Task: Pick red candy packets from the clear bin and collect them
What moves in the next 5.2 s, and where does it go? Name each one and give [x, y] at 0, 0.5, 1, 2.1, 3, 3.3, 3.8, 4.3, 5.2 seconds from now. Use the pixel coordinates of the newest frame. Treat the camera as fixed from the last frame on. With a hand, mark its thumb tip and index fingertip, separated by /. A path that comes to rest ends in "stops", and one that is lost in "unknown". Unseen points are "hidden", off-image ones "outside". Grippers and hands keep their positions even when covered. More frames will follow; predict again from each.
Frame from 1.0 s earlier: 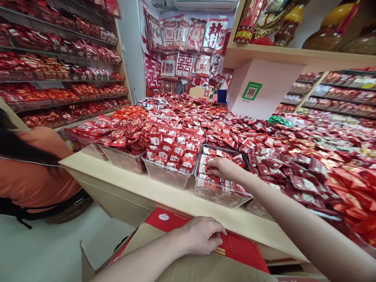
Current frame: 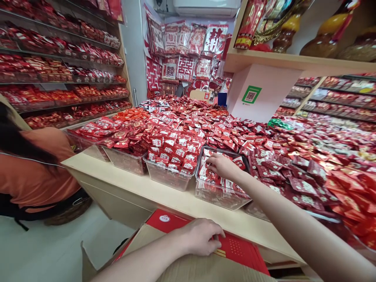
red and white candy packet: hidden hidden hidden hidden hidden hidden hidden [238, 163] [240, 175]
left hand: [220, 246]/[226, 240] [221, 250]/[226, 242] [220, 252]/[226, 243] [220, 254]/[224, 244] [219, 254]/[224, 244] [223, 237]/[229, 233] [210, 171]/[209, 170] [210, 169]/[208, 166] [209, 177]/[213, 168]
right hand: [208, 166]/[206, 165] [208, 166]/[206, 159] [210, 167]/[213, 162] [215, 165]/[215, 160] [209, 173]/[209, 166] [208, 172]/[208, 165] [212, 163]/[211, 164] [245, 164]/[242, 165] [247, 180]/[245, 179]

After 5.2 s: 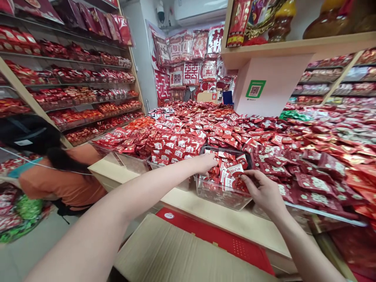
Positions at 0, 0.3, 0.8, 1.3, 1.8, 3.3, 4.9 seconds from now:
left hand: [209, 176]/[213, 168] [209, 176]/[215, 167] [209, 183]/[214, 181] [213, 176]/[213, 170] [208, 170]/[209, 169] stops
right hand: [243, 178]/[242, 176] [243, 178]/[243, 176] [245, 177]/[245, 174] [248, 176]/[246, 173] [244, 170]/[241, 169] [215, 180]/[215, 180] [210, 181]/[210, 181]

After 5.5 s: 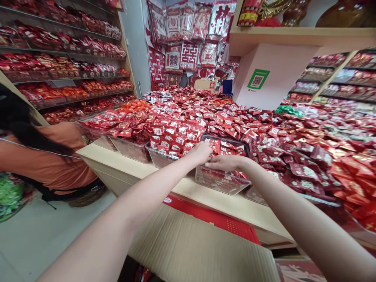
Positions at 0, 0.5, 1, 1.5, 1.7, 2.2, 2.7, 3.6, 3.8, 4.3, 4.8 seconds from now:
red and white candy packet: hidden hidden hidden hidden hidden hidden hidden hidden [227, 152] [214, 151] [207, 158]
right hand: [205, 167]/[205, 168] [208, 168]/[208, 170] [214, 165]/[209, 163] [221, 154]/[220, 151] [217, 158]/[217, 153] [212, 161]/[216, 156] [218, 151]/[221, 149] [212, 159]/[215, 156] [224, 155]/[225, 154] [218, 154]/[218, 148] [213, 167]/[210, 166]

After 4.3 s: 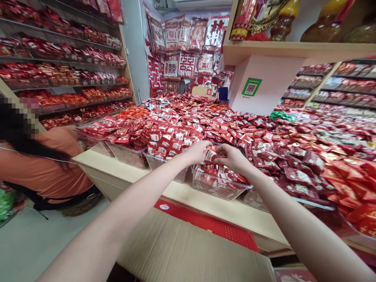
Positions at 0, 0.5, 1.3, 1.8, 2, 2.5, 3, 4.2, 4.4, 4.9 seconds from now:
red and white candy packet: [211, 157] [204, 164] hidden hidden hidden hidden hidden hidden hidden hidden
red and white candy packet: hidden hidden [225, 170] [219, 155] [217, 154] [209, 161] [209, 161] hidden hidden hidden
left hand: [206, 152]/[213, 146] [200, 165]/[208, 162] [205, 171]/[212, 173] [224, 159]/[226, 149] [220, 160]/[222, 147] [205, 158]/[212, 154] [204, 166]/[205, 168] [202, 166]/[206, 161] [203, 166]/[207, 161] [201, 160]/[203, 159]
right hand: [215, 160]/[215, 154] [210, 173]/[207, 172] [234, 177]/[231, 179] [226, 160]/[223, 154] [224, 158]/[221, 154] [215, 165]/[215, 164] [216, 162]/[214, 162] [218, 151]/[216, 151] [209, 156]/[206, 155] [210, 163]/[209, 161]

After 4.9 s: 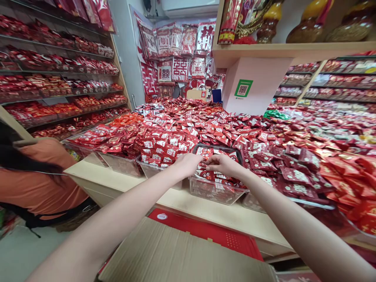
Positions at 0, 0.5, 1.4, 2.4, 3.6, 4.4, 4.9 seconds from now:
left hand: [197, 166]/[199, 164] [200, 165]/[204, 161] [197, 174]/[197, 174] [209, 171]/[199, 171] [215, 165]/[206, 160] [212, 165]/[209, 162] [185, 237]/[198, 231]
right hand: [207, 168]/[205, 166] [211, 168]/[210, 168] [209, 178]/[211, 177] [214, 169]/[211, 170] [212, 160]/[210, 161] [225, 162]/[223, 161] [222, 166]/[223, 167]

